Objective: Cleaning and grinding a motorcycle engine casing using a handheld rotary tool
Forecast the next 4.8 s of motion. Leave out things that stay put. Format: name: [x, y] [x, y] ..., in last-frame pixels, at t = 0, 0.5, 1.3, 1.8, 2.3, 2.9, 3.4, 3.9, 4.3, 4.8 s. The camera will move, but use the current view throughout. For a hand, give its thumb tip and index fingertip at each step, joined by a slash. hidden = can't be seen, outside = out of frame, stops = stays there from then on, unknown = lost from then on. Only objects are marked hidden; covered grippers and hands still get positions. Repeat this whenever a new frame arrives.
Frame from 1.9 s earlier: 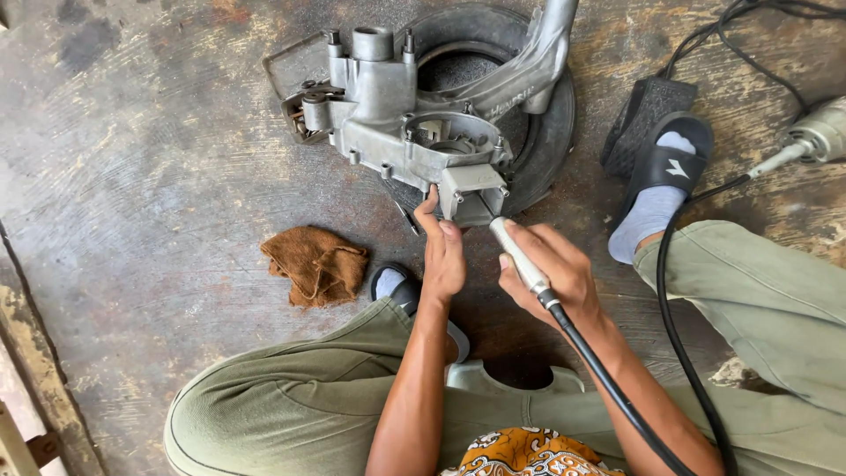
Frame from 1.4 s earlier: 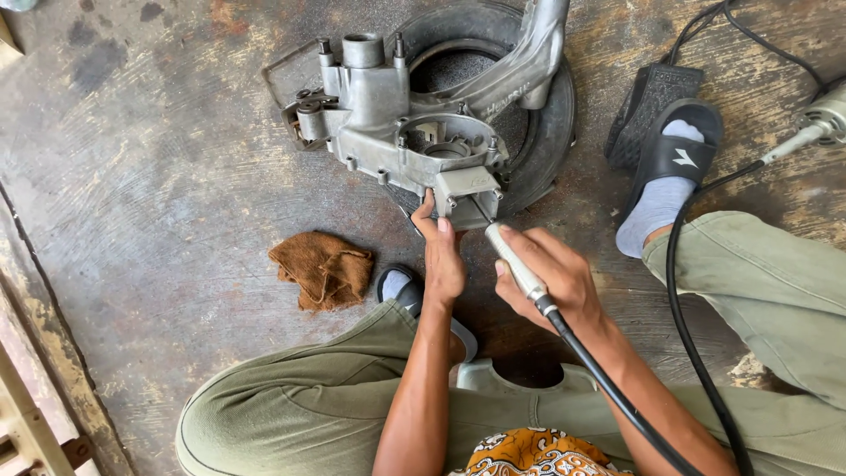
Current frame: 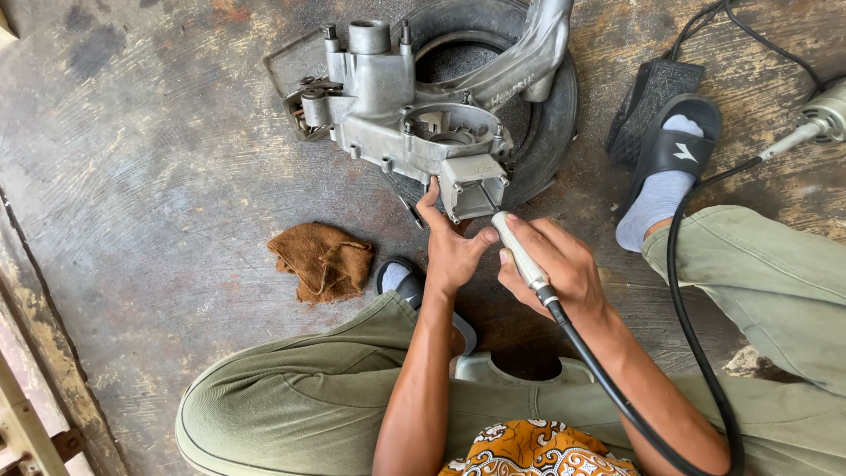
silver rotary tool handpiece with black flexible shaft: [521, 250] [521, 250] [515, 248] [512, 248] [514, 247] [527, 255] [601, 220] [589, 160] [603, 143] [593, 147]
left hand: [498, 234]/[439, 191] [499, 233]/[439, 190] [493, 231]/[434, 185] [497, 233]/[436, 188] [496, 234]/[433, 186] [494, 244]/[430, 182] [502, 219]/[435, 187] [489, 208]/[431, 183] [495, 206]/[475, 195] [491, 198]/[469, 181]
right hand: [506, 253]/[504, 221] [506, 253]/[503, 222] [498, 250]/[498, 218] [498, 248]/[494, 219] [499, 250]/[500, 219] [509, 257]/[508, 221] [586, 212]/[594, 176] [572, 158]/[588, 120] [596, 140]/[601, 101] [587, 142]/[590, 108]

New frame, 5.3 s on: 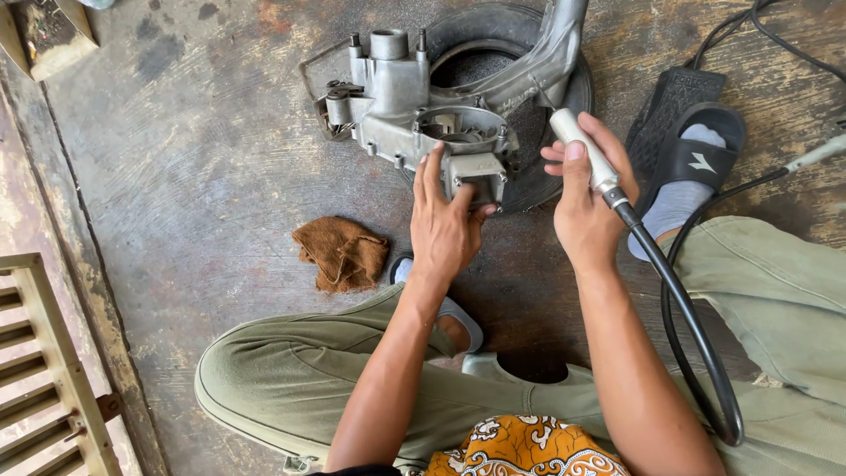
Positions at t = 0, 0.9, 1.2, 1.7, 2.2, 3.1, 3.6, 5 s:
silver metal engine casing: [438, 115] [441, 115] [437, 118] [434, 116] [448, 112] [430, 114] [432, 118] [445, 100]
silver rotary tool handpiece with black flexible shaft: [584, 149] [584, 152] [583, 155] [577, 157] [569, 155] [556, 157] [550, 164] [495, 225]
left hand: [495, 203]/[474, 192] [455, 206]/[447, 186] [444, 209]/[437, 181] [438, 196]/[429, 177] [460, 218]/[466, 170] [435, 172]/[422, 110] [427, 170]/[426, 157] [469, 211]/[439, 149]
right hand: [580, 146]/[587, 115] [577, 148]/[583, 118] [575, 149]/[581, 120] [570, 151]/[575, 121] [561, 152]/[572, 118] [540, 157]/[558, 122] [538, 161]/[551, 129] [481, 232]/[495, 193]

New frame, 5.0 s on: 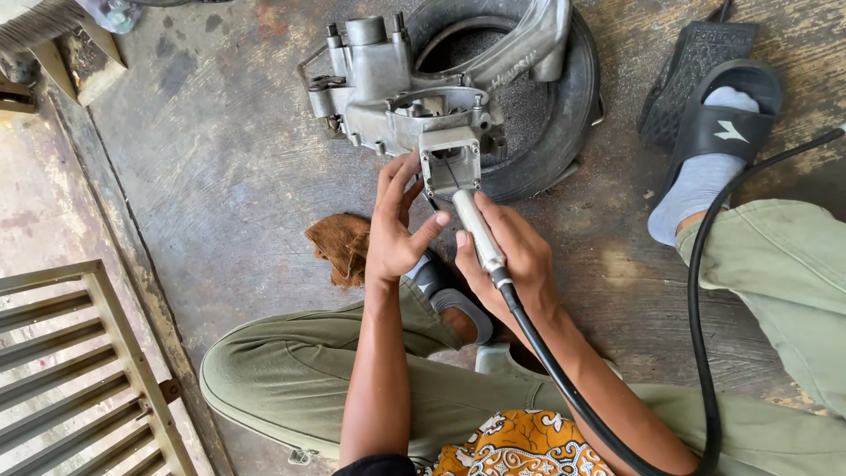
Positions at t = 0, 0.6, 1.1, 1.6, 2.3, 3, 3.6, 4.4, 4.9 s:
silver metal engine casing: [420, 100] [416, 108] [429, 118] [416, 115] [423, 134] [418, 131] [429, 83] [428, 70] [441, 75]
silver rotary tool handpiece with black flexible shaft: [478, 230] [595, 221] [624, 173] [632, 168] [633, 156] [642, 165] [638, 186] [578, 255] [599, 251]
left hand: [456, 214]/[422, 152] [431, 210]/[451, 102] [499, 152]/[472, 146] [477, 107]/[448, 115] [503, 189]/[476, 141] [506, 146]/[469, 120] [410, 16]/[432, 43] [405, 40]/[407, 47] [421, 64]/[417, 65]
right hand: [464, 239]/[476, 197] [589, 219]/[583, 184] [623, 170]/[627, 141] [635, 164]/[633, 136] [637, 152]/[634, 124] [650, 163]/[645, 129] [644, 184]/[638, 139] [574, 257]/[578, 200] [595, 256]/[604, 191]

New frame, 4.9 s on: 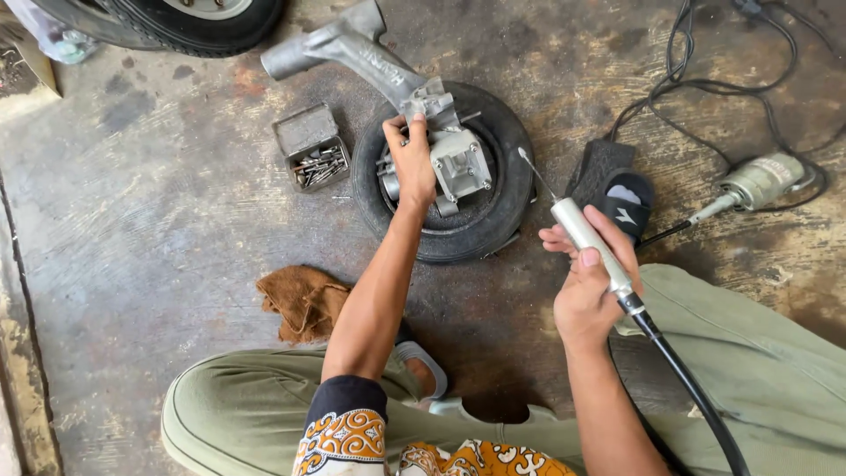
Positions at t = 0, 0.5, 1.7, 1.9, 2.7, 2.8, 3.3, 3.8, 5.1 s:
silver metal engine casing: [431, 128] [434, 132] [434, 131] [442, 128] [445, 125] stops
silver rotary tool handpiece with black flexible shaft: [591, 246] [570, 250] [497, 248] [490, 237] [491, 230] [492, 232] [491, 234] [486, 240] [481, 239]
left hand: [419, 116]/[410, 118] [424, 123]/[417, 125] [432, 123]/[425, 120] [440, 127]/[430, 122] [443, 129]/[430, 124] stops
right hand: [593, 245]/[590, 205] [568, 250]/[569, 211] [489, 245]/[491, 214] [481, 237]/[481, 205] [481, 233]/[482, 204] [482, 236]/[482, 204] [481, 238]/[483, 206] [477, 245]/[478, 208] [471, 247]/[475, 209]

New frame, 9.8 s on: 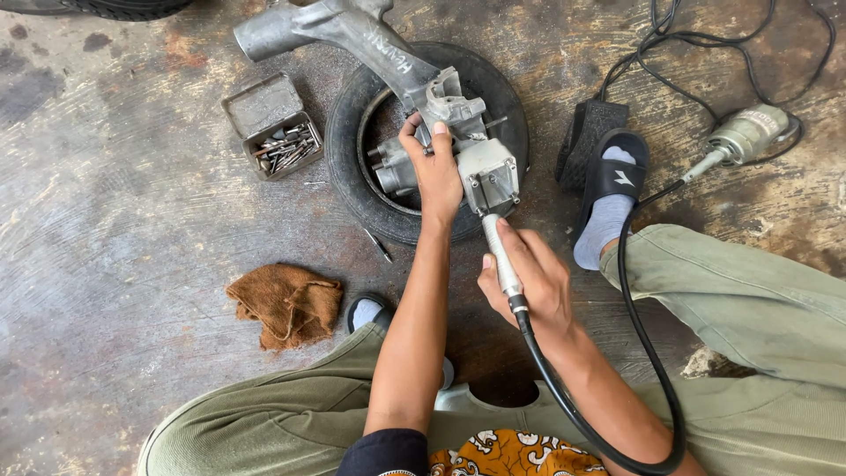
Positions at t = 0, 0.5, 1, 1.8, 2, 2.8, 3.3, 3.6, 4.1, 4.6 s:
silver rotary tool handpiece with black flexible shaft: [502, 254] [502, 253] [505, 252] [512, 249] [516, 246] [522, 240] [518, 241] [517, 243] [520, 241] [524, 239]
right hand: [487, 262]/[493, 221] [486, 261]/[494, 220] [492, 258]/[499, 219] [503, 253]/[506, 214] [506, 251]/[509, 215] [510, 241]/[510, 210] [506, 246]/[509, 211] [505, 249]/[508, 213] [509, 244]/[511, 212] [513, 242]/[514, 210]

